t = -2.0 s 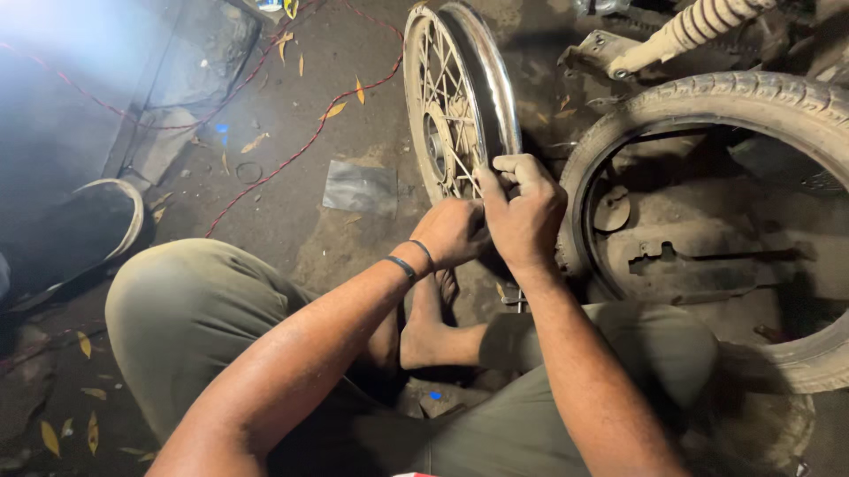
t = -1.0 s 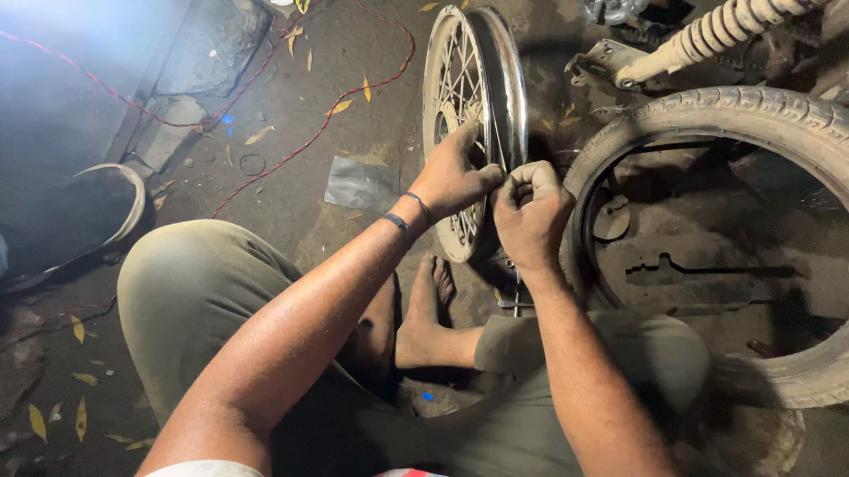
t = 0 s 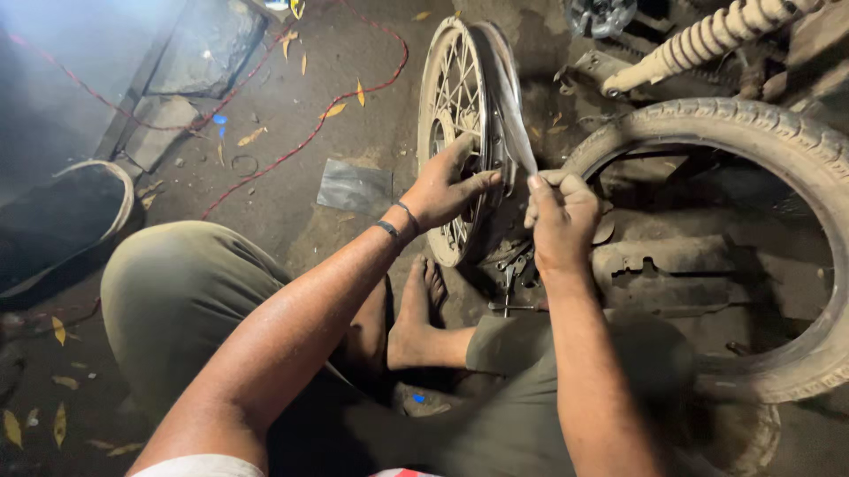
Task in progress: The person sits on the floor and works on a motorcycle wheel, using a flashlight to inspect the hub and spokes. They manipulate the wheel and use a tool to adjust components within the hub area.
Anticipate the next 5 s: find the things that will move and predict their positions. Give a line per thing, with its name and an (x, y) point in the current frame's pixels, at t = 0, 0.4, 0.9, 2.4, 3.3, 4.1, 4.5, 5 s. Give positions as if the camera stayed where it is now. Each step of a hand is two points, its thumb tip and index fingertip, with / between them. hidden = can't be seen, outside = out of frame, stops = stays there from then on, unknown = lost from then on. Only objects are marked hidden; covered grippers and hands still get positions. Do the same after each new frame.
spoked motorcycle wheel: (460, 136) (466, 136) (468, 131) (476, 123) (482, 125) (482, 128) (482, 129) (490, 132)
black rubber rim strip: (511, 113) (500, 111) (493, 109) (494, 105) (498, 108) (493, 115) (495, 116) (503, 122)
left hand: (493, 180)/(486, 147) (486, 164)/(491, 143) (479, 174)/(475, 139) (474, 175)/(460, 160) (472, 192)/(461, 180) (472, 188)/(456, 175) (465, 199)/(453, 180) (478, 171)/(470, 135)
right hand: (534, 178)/(531, 182) (506, 179)/(513, 182) (498, 178)/(523, 185) (462, 247)/(465, 228) (483, 202)/(486, 206) (501, 255)/(500, 239) (498, 228)/(503, 221) (497, 203)/(498, 207)

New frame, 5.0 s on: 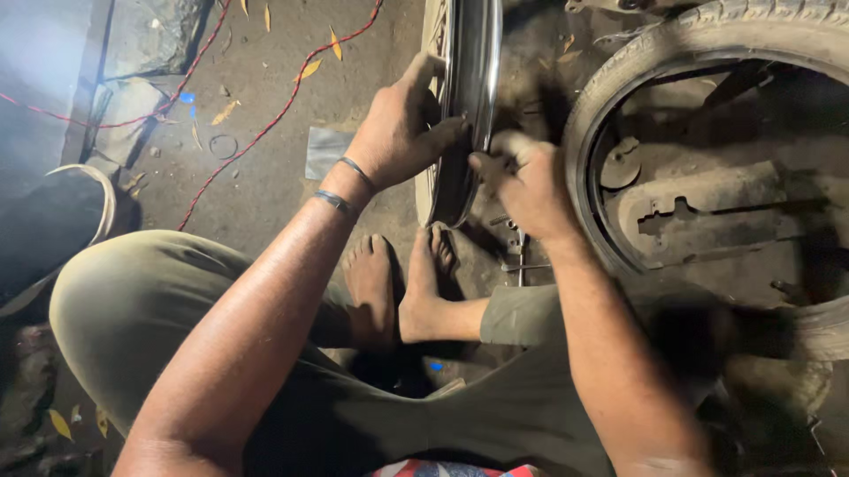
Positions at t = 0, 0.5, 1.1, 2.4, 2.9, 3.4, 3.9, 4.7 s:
spoked motorcycle wheel: (458, 86) (455, 88) (412, 92) (491, 144) (454, 152) (473, 145) stops
black rubber rim strip: (471, 73) (460, 75) (326, 49) (597, 81) (540, 84) (574, 70) (573, 73) (564, 61)
left hand: (450, 133)/(437, 93) (454, 132)/(444, 103) (340, 77)/(321, 28) (429, 191)/(438, 171) (465, 152)/(451, 133) (457, 176)/(470, 134) (445, 180)/(453, 132) (498, 182)/(496, 192)
right hand: (477, 166)/(479, 170) (472, 193)/(487, 181) (487, 176)/(499, 167) (570, 138)/(592, 132) (526, 140)/(558, 135) (553, 136)/(578, 140) (552, 138)/(579, 138) (553, 133)/(571, 132)

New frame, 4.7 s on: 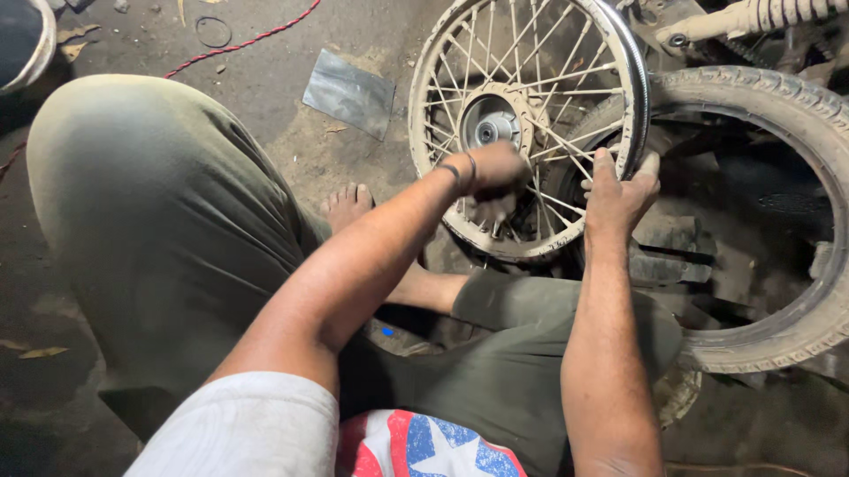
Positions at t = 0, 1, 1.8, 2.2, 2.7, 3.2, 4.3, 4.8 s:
black rubber rim strip: (639, 90) (646, 103) (622, 100) (602, 101) (608, 105) (619, 94) stops
left hand: (525, 175)/(518, 183) (504, 179)/(502, 185) (441, 204)/(438, 190) (507, 111)/(516, 140) (420, 174)/(428, 167) (507, 160)/(515, 171) (453, 174)/(463, 146) (471, 94)/(473, 102)
right hand: (600, 149)/(614, 155) (609, 144)/(628, 158) (589, 145)/(610, 154) (573, 150)/(598, 158) (576, 155)/(600, 163) (586, 151)/(607, 161) (583, 142)/(606, 151) (586, 143)/(609, 157)

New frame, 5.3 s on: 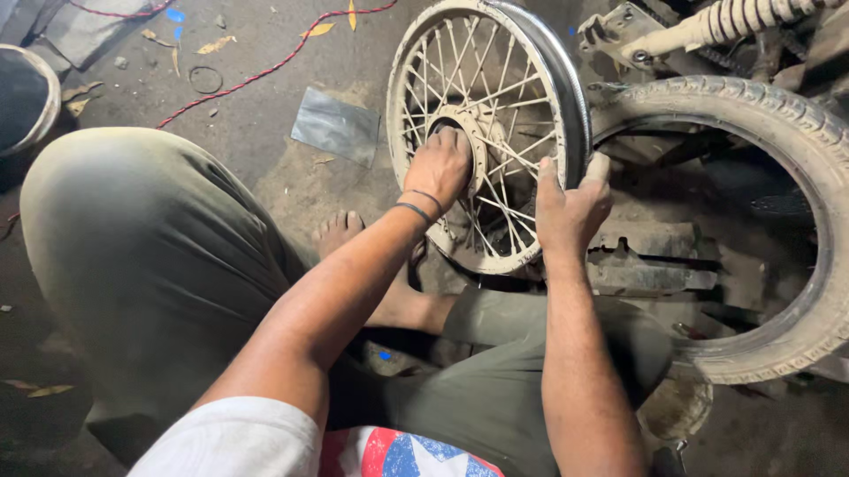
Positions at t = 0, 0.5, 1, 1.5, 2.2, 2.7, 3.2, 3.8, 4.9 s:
spoked motorcycle wheel: (480, 139) (443, 148) (449, 142) (459, 145) (488, 137) stops
black rubber rim strip: (573, 99) (518, 106) (528, 102) (546, 103) (598, 90) (605, 93) (605, 98) (605, 93) (599, 100)
left hand: (454, 156)/(454, 147) (442, 179)/(434, 176) (426, 156)/(421, 165) (457, 127)/(445, 131) (415, 153)/(421, 140) (470, 202)/(466, 137) (463, 196)/(462, 136) (450, 189)/(469, 151) (437, 180)/(464, 134)
right hand: (546, 158)/(569, 165) (504, 148)/(535, 147) (520, 140)/(544, 147) (530, 144)/(554, 152) (573, 144)/(586, 147) (579, 142)/(591, 148) (579, 143)/(590, 150) (577, 143)/(589, 151) (571, 143)/(588, 154)

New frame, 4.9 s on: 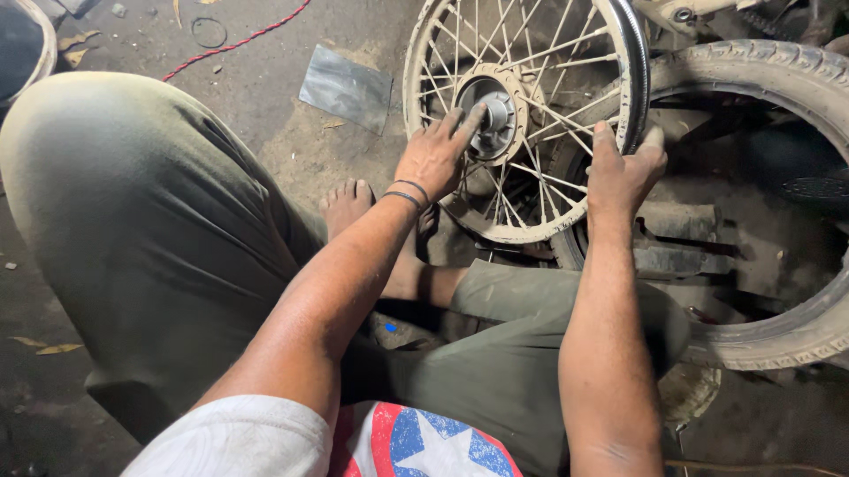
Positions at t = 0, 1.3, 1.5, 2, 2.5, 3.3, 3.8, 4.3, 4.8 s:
left hand: (449, 153)/(482, 105) (483, 153)/(491, 109) (478, 158)/(485, 102) (488, 147)/(487, 123) (459, 113)/(457, 120) (481, 148)/(488, 100) (496, 138)/(490, 100) (452, 155)/(484, 116) (478, 170)/(499, 107)
right hand: (601, 121)/(618, 133) (603, 118)/(616, 131) (603, 116)/(615, 130) (600, 117)/(612, 131) (593, 119)/(612, 130) (606, 111)/(623, 120) (611, 117)/(623, 124) (606, 126)/(625, 134) (620, 112)/(636, 118)

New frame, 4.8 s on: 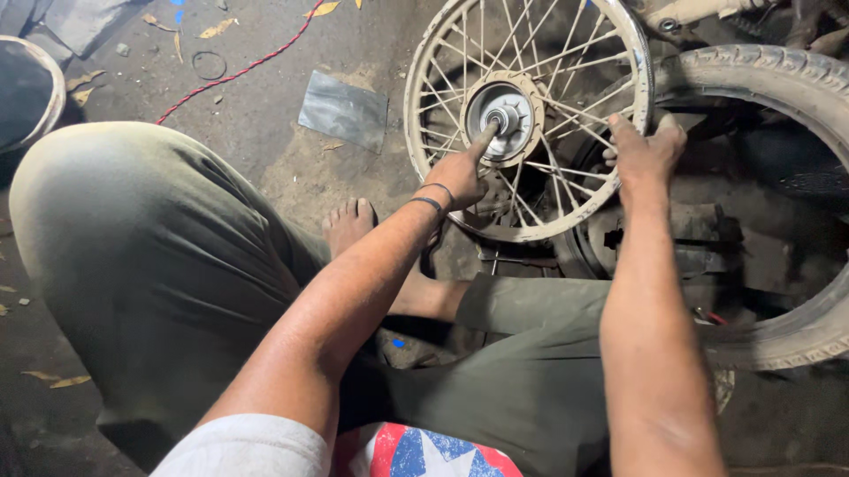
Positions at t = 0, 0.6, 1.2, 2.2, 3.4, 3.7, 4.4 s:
left hand: (475, 182)/(492, 119) (484, 198)/(504, 127) (557, 180)/(517, 123) (509, 183)/(505, 127) (516, 185)/(502, 124) (540, 175)/(514, 134) (534, 188)/(504, 122)
right hand: (613, 117)/(629, 122) (641, 103)/(659, 101) (626, 122)/(650, 112) (605, 193)/(618, 170) (545, 200)/(554, 188) (553, 202)/(555, 186) (549, 197)/(556, 182)

